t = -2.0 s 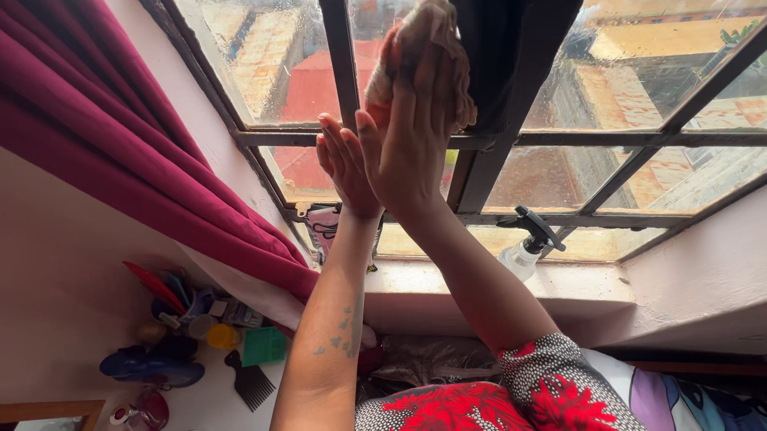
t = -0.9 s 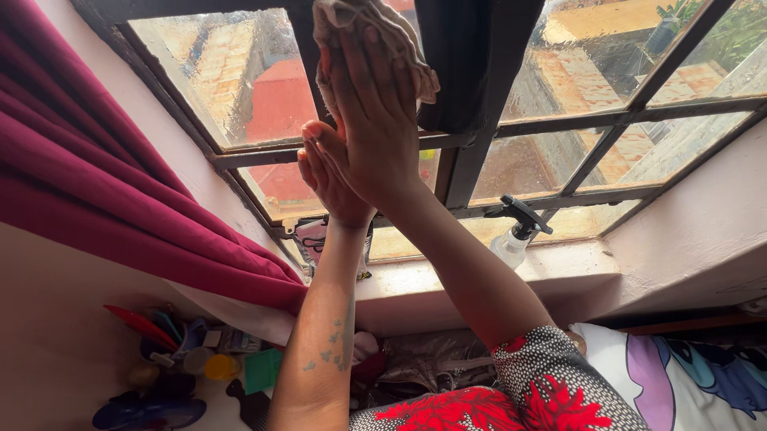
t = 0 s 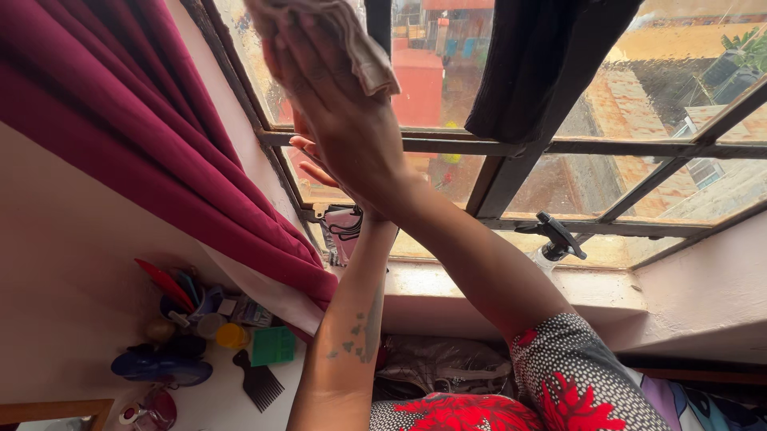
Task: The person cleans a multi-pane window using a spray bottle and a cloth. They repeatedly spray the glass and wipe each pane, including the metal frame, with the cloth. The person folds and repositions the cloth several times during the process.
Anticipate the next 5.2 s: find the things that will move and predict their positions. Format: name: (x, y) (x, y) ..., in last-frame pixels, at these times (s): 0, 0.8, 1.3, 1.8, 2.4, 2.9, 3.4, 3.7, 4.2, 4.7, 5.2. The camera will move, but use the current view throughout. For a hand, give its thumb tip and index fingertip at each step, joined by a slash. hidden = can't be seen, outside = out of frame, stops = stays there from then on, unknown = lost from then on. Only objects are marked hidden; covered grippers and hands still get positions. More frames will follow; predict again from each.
beige and orange striped cloth: (330, 42) (324, 53) (295, 78) (307, 54) (309, 78) (335, 81) (351, 74) (355, 105) (344, 98) (307, 48) (312, 46)
left hand: (383, 145)/(338, 135) (390, 157)/(357, 138) (353, 119)/(298, 96) (345, 70)/(307, 14) (332, 101)/(330, 36) (332, 77)/(329, 53) (347, 81)/(356, 57) (362, 115)/(371, 100) (366, 119)/(375, 104) (352, 64)/(309, 26) (337, 65)/(329, 13)
right hand: (298, 117)/(277, 52) (261, 130)/(266, 49) (327, 97)/(284, 47) (423, 104)/(467, 55) (418, 112)/(446, 67) (418, 115)/(447, 71) (419, 115)/(445, 71) (415, 117)/(445, 73) (416, 121)/(447, 73) (418, 113)/(449, 70) (417, 119)/(444, 77)

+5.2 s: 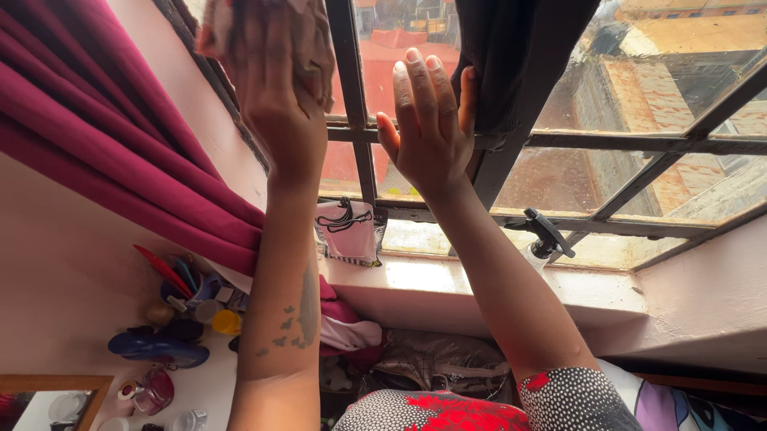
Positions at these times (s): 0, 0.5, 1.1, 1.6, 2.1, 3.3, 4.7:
beige and orange striped cloth: (270, 42) (251, 39) (254, 45) (300, 101) (331, 101) (280, 44) (426, 252)
left hand: (297, 59)/(282, 11) (291, 47)/(252, 5) (259, 67)/(229, 20) (286, 118)/(285, 97) (316, 108)/(330, 87) (280, 41)/(238, 11) (402, 241)/(415, 237)
right hand: (378, 111)/(400, 71) (385, 105)/(400, 68) (383, 108)/(398, 73) (382, 109)/(400, 75) (384, 108)/(404, 71) (387, 115)/(403, 82) (447, 260)/(443, 240)

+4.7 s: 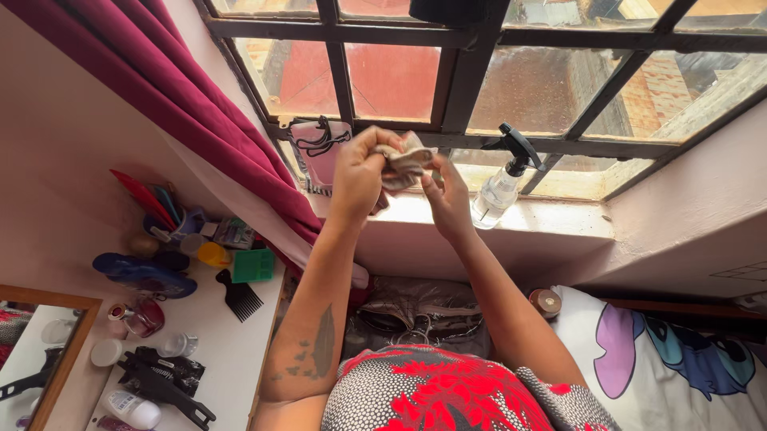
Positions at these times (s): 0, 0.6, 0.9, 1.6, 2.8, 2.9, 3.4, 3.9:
beige and orange striped cloth: (404, 162) (445, 245) (452, 258) (465, 286) (416, 264) (415, 264) (410, 288) (409, 272)
left hand: (381, 152)/(393, 146) (431, 240)/(441, 232) (413, 238)/(436, 236) (457, 264)/(461, 264) (416, 265)/(414, 260) (411, 262)/(411, 257) (409, 274)/(406, 273) (407, 255)/(412, 247)
right hand: (424, 176)/(422, 160) (474, 230)/(467, 221) (485, 243)/(477, 232) (473, 283)/(466, 263) (431, 265)/(430, 269) (429, 267)/(425, 269) (422, 283)/(424, 274) (436, 242)/(416, 246)

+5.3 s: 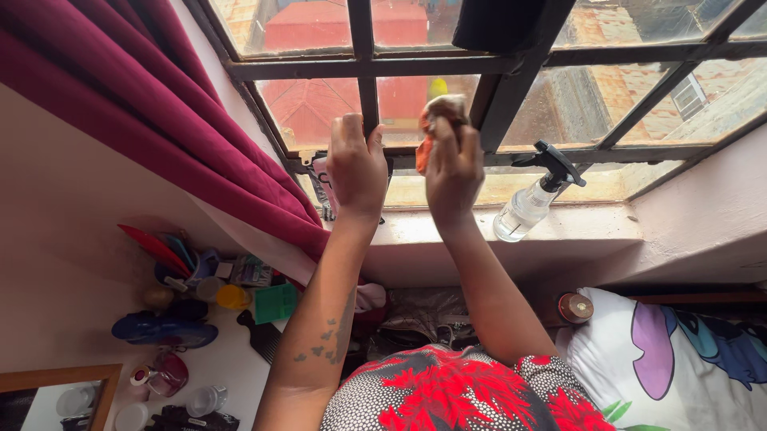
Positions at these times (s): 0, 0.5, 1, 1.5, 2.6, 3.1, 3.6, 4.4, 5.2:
beige and orange striped cloth: (440, 122) (451, 100) (439, 89) (413, 101) (328, 95) (287, 107) (276, 105) (291, 95) (285, 94)
left hand: (380, 126)/(361, 122) (380, 126)/(363, 122) (387, 125)/(368, 122) (383, 124)/(366, 120) (311, 156)/(302, 135) (300, 174)/(302, 154) (311, 185)/(302, 156) (320, 183)/(303, 158) (315, 178)/(299, 158)
right hand: (435, 132)/(433, 110) (437, 129)/(442, 81) (425, 110)/(426, 83) (396, 121)/(398, 92) (316, 125)/(305, 93) (290, 135)/(272, 109) (274, 133)/(262, 101) (282, 115)/(265, 80) (278, 114)/(261, 85)

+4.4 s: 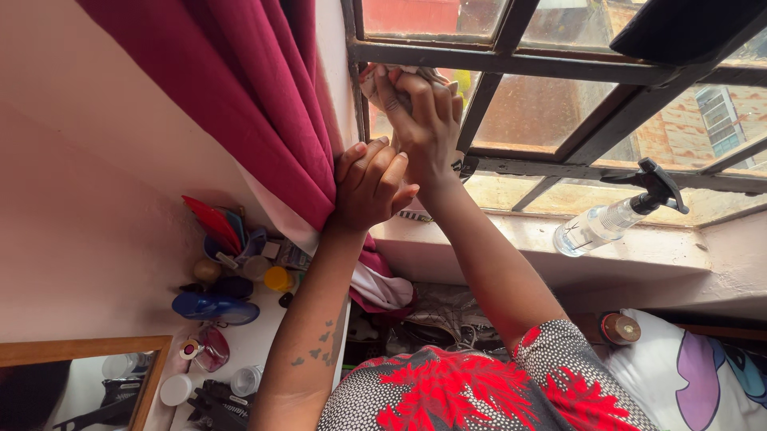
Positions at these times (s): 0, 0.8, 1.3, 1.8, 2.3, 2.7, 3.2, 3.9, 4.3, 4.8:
beige and orange striped cloth: (401, 86) (396, 84) (418, 91) (441, 112) (439, 117) (434, 113) (425, 166) (477, 244) (487, 261) (504, 263)
left hand: (417, 185)/(401, 156) (413, 180)/(396, 156) (411, 176)/(397, 156) (404, 167)/(395, 156) (402, 165)/(394, 157) (402, 165)/(394, 160) (406, 174)/(401, 160) (461, 218)/(468, 208) (462, 225)/(474, 226) (477, 237)/(472, 210)
right hand: (385, 107)/(379, 67) (382, 106)/(374, 72) (408, 106)/(398, 73) (430, 119)/(461, 73) (437, 124)/(461, 80) (423, 120)/(473, 71) (426, 156)/(444, 128) (500, 220)/(479, 204) (516, 258)/(504, 234) (541, 257)/(536, 237)

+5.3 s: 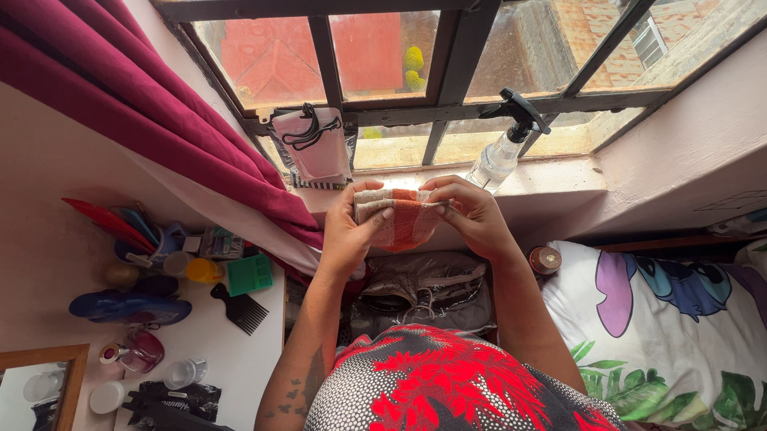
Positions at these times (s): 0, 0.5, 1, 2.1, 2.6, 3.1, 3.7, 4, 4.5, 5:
beige and orange striped cloth: (398, 217) (394, 220) (415, 227) (368, 222) (351, 115) (319, 76) (297, 57) (304, 55) (319, 51) (310, 96)
left hand: (392, 211)/(382, 188) (371, 197)/(370, 200) (419, 227)/(413, 209) (340, 187)/(340, 185) (303, 175)/(289, 147) (299, 168)/(293, 146) (301, 167)/(296, 153) (303, 168)/(299, 155) (304, 172)/(303, 159) (309, 178)/(312, 166)
right hand: (434, 209)/(429, 204) (436, 224)/(440, 213) (425, 214)/(425, 204) (351, 200)/(353, 185) (265, 112)/(271, 108) (249, 96)/(260, 98) (252, 94)/(261, 94) (258, 92)/(260, 92) (287, 87)/(290, 89) (299, 72)/(295, 61)

